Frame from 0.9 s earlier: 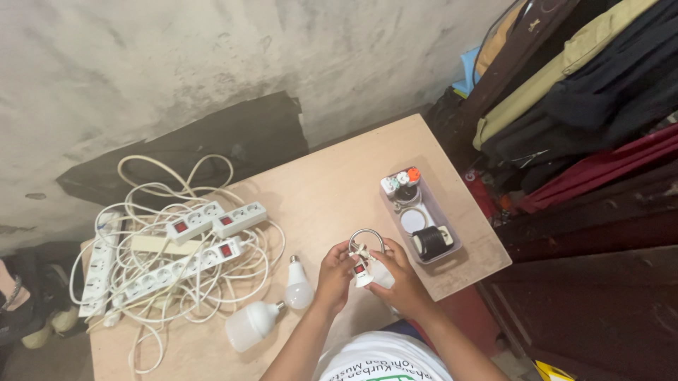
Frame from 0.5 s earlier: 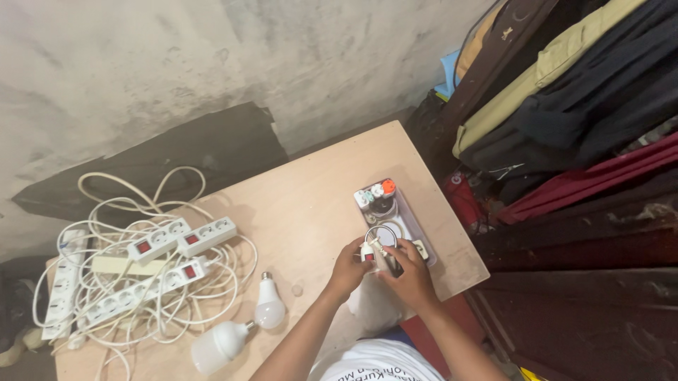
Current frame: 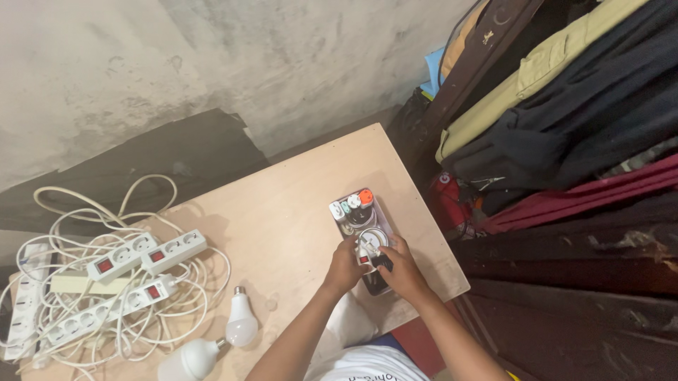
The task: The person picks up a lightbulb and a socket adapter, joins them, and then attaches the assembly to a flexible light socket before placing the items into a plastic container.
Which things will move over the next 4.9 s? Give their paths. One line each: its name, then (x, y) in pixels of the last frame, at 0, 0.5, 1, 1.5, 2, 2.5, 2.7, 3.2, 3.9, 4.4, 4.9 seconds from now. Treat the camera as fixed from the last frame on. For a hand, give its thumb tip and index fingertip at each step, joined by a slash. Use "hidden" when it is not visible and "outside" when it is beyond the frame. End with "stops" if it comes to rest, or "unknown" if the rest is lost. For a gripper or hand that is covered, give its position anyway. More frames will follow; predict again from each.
left hand: (370, 268)/(356, 235) (361, 267)/(368, 237) (363, 257)/(366, 233) (354, 246)/(370, 234) (353, 240)/(358, 241) (356, 251)/(356, 239) (360, 256)/(356, 242) (362, 257)/(358, 239) (311, 294)/(310, 284) (265, 344)/(265, 336) outside/(224, 379)
right hand: (380, 268)/(380, 248) (383, 251)/(381, 245) (391, 250)/(383, 239) (387, 235)/(382, 227) (385, 231)/(386, 234) (384, 232)/(383, 233) (386, 233)/(381, 230) (388, 247)/(385, 226) (370, 273)/(369, 252) (308, 317)/(299, 297) (277, 343)/(269, 318)

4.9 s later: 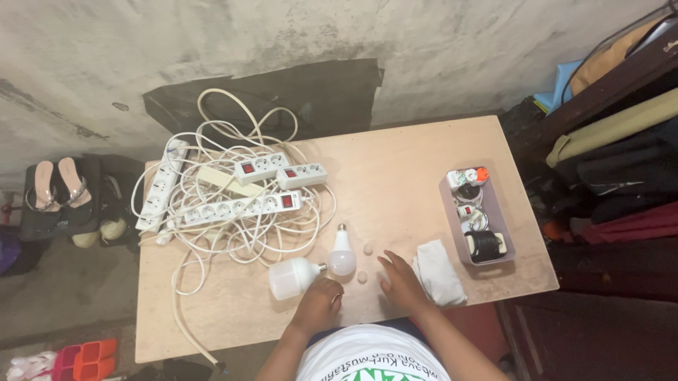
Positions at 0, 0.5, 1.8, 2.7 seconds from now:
left hand: (339, 300)/(341, 296) (319, 298)/(322, 295) (322, 272)/(321, 263) (272, 196)/(269, 182)
right hand: (383, 282)/(380, 258) (374, 297)/(376, 273) (348, 261)/(343, 230) (315, 190)/(310, 163)

